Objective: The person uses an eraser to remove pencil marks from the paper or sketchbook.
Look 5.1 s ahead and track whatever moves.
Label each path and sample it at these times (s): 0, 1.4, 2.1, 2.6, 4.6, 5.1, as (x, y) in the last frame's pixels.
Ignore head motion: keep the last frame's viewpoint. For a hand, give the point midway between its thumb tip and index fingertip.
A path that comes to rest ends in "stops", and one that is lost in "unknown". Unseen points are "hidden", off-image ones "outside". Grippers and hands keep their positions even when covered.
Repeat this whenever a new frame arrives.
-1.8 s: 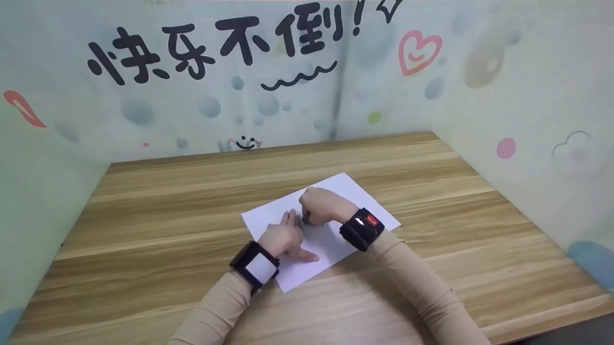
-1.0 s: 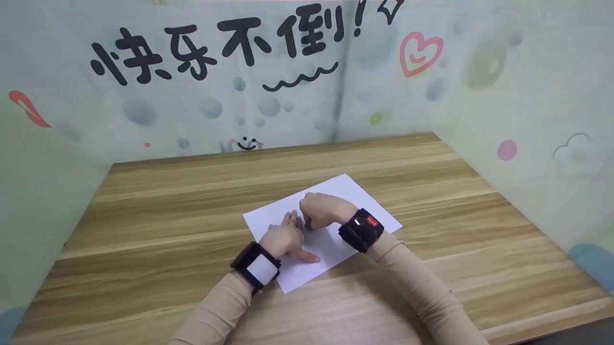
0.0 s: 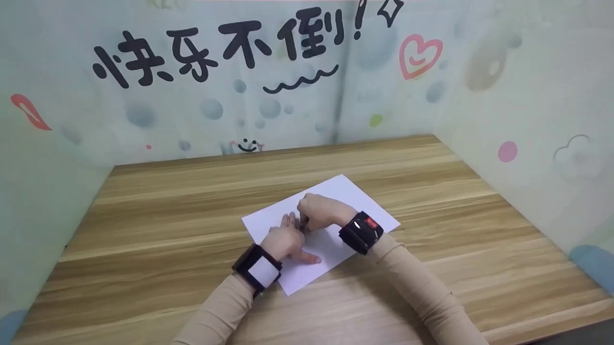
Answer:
dark gray eraser: (303, 224) (310, 208) (311, 208) (308, 213) (307, 218) (311, 210)
right hand: (307, 215) (315, 203) (312, 205) (312, 206) (313, 210) (313, 213)

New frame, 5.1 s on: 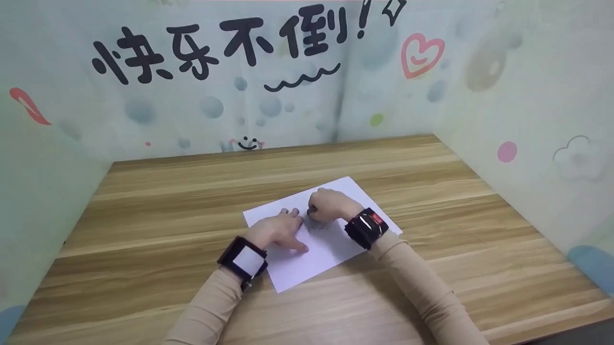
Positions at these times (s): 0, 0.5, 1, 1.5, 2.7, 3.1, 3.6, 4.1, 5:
dark gray eraser: (311, 211) (311, 216) (313, 212) (315, 209) (312, 224) stops

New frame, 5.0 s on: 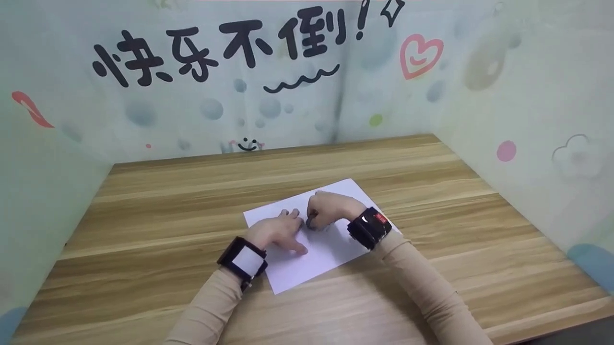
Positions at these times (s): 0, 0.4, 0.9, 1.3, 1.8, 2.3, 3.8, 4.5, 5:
dark gray eraser: (310, 221) (308, 218) (316, 208) (314, 213) (317, 212) (312, 220) stops
right hand: (315, 218) (314, 218) (314, 205) (315, 211) (320, 209) (317, 213) (320, 210) unknown

